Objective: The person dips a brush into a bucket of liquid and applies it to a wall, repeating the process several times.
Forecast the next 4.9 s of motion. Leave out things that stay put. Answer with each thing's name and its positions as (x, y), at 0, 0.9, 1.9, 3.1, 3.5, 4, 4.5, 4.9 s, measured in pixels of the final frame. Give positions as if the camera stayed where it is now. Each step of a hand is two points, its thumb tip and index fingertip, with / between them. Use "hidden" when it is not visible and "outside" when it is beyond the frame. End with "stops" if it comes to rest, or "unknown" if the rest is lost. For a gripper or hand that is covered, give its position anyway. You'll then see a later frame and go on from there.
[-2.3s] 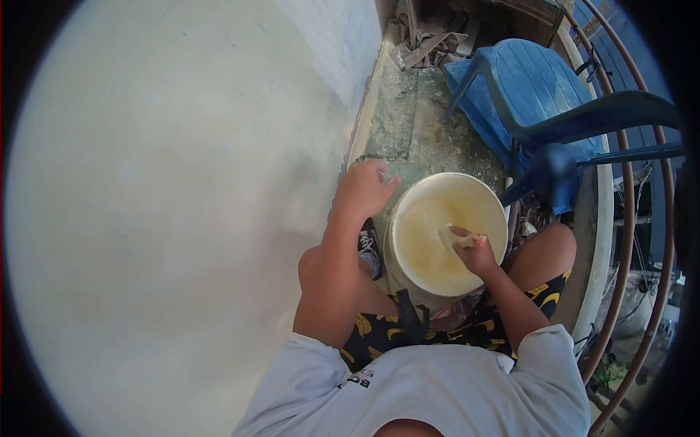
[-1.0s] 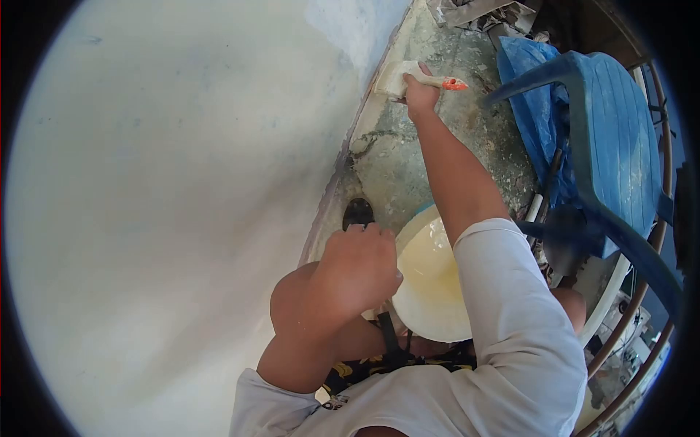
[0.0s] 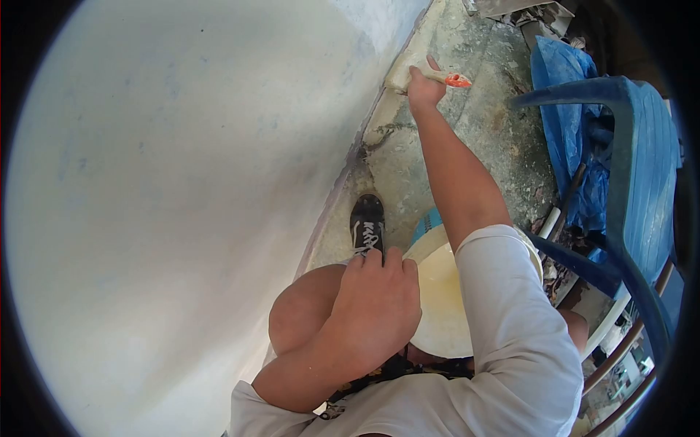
wide paintbrush with orange-tipped handle: (422, 73) (416, 73) (435, 69) (425, 71) (439, 60) (417, 75) (424, 75) (429, 72)
right hand: (409, 65)/(426, 55) (400, 66)/(418, 55) (421, 62)/(438, 53) (413, 62)/(430, 52) (425, 53)/(443, 44) (402, 70)/(419, 58) (414, 68)/(430, 57) (415, 64)/(432, 55)

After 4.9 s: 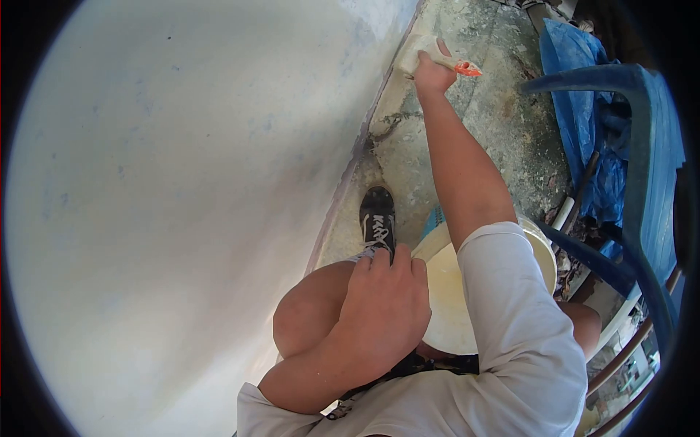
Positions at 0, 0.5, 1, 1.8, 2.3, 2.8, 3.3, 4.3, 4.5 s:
wide paintbrush with orange-tipped handle: (434, 58) (424, 55) (440, 52) (438, 52) (437, 47) (431, 42) (432, 42) (420, 56) (426, 67)
right hand: (419, 50)/(436, 40) (408, 50)/(426, 38) (426, 45)/(444, 33) (424, 47)/(440, 35) (423, 41)/(441, 31) (415, 36)/(432, 24) (418, 36)/(435, 24) (403, 48)/(422, 35) (407, 61)/(427, 48)

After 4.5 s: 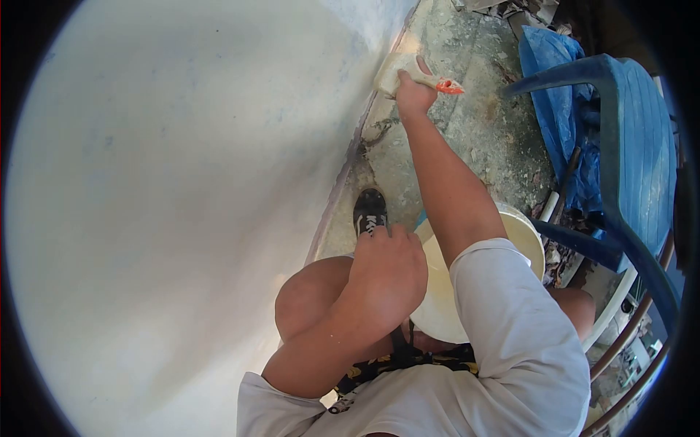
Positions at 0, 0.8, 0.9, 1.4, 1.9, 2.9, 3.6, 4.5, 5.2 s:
wide paintbrush with orange-tipped handle: (413, 74) (429, 49) (429, 49) (420, 47) (431, 43) (423, 42) stops
right hand: (397, 69)/(415, 57) (413, 46)/(429, 34) (412, 45)/(428, 35) (407, 43)/(423, 34) (419, 39)/(435, 29) (409, 37)/(425, 29) (409, 36)/(424, 26) stops

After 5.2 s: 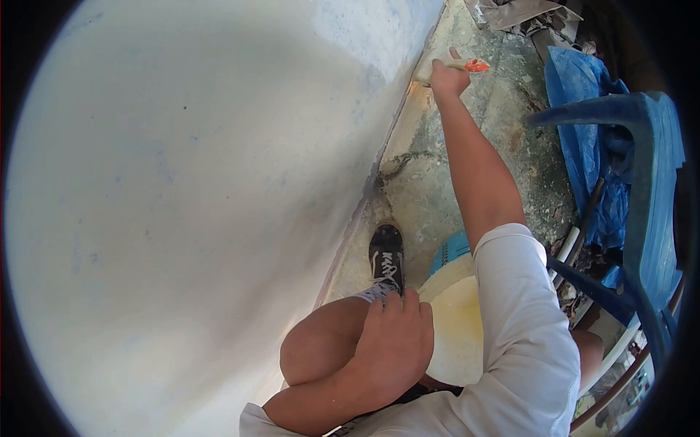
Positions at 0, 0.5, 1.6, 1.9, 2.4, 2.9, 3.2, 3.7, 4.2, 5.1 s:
wide paintbrush with orange-tipped handle: (446, 64) (453, 63) (448, 64) (442, 60) (449, 62) (456, 58) (452, 58) (453, 54) stops

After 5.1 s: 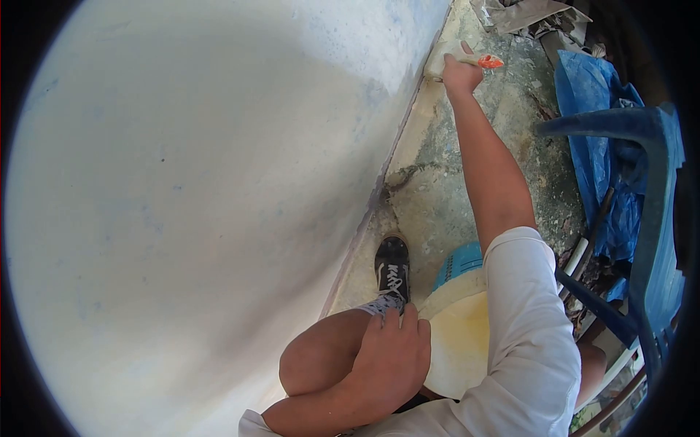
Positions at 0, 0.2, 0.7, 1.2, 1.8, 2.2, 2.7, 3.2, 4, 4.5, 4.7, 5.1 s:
wide paintbrush with orange-tipped handle: (458, 57) (454, 54) (466, 40) (459, 43) (473, 83) outside (431, 4) outside (428, 41) (425, 27) outside outside
left hand: (412, 355)/(411, 333) (412, 354)/(410, 333) (413, 343)/(410, 332) (412, 340)/(408, 324) (404, 335)/(401, 322) (405, 332)/(403, 319) (398, 334)/(396, 320) (399, 331)/(399, 323) (392, 333)/(393, 322) (390, 334)/(391, 323) (396, 338)/(391, 319) (388, 333)/(391, 319)
right hand: (446, 54)/(461, 43) (440, 51)/(455, 38) (450, 34)/(470, 21) (438, 36)/(456, 18) (452, 77)/(474, 53) outside (389, 1)/outside outside (384, 10)/outside (392, 21)/outside unknown

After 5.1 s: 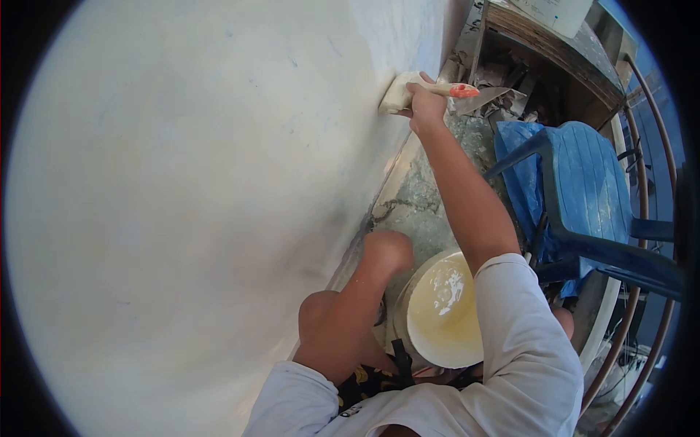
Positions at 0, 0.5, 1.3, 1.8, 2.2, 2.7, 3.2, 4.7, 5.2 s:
wide paintbrush with orange-tipped handle: (421, 90) (526, 242) (454, 300) (456, 309) (453, 311) (451, 312) (452, 314) (477, 340) (479, 338)
white paint bucket: (458, 307) (458, 307) (461, 316) (465, 322) (466, 323) (467, 324) (467, 323) (463, 311) (464, 311)
left hand: (398, 261)/(397, 259) (424, 274)/(406, 264) (421, 288)/(422, 285) (430, 294)/(431, 293) (430, 296)/(429, 295) (434, 298)/(432, 299) (434, 299)/(432, 299) (424, 281)/(424, 279) (421, 284)/(419, 280)
right hand: (407, 85)/(420, 74) (525, 243)/(531, 209) (455, 310)/(449, 300) (457, 317)/(452, 308) (454, 318)/(449, 309) (452, 318)/(449, 310) (451, 321)/(451, 312) (480, 349)/(475, 337) (477, 346)/(478, 335)

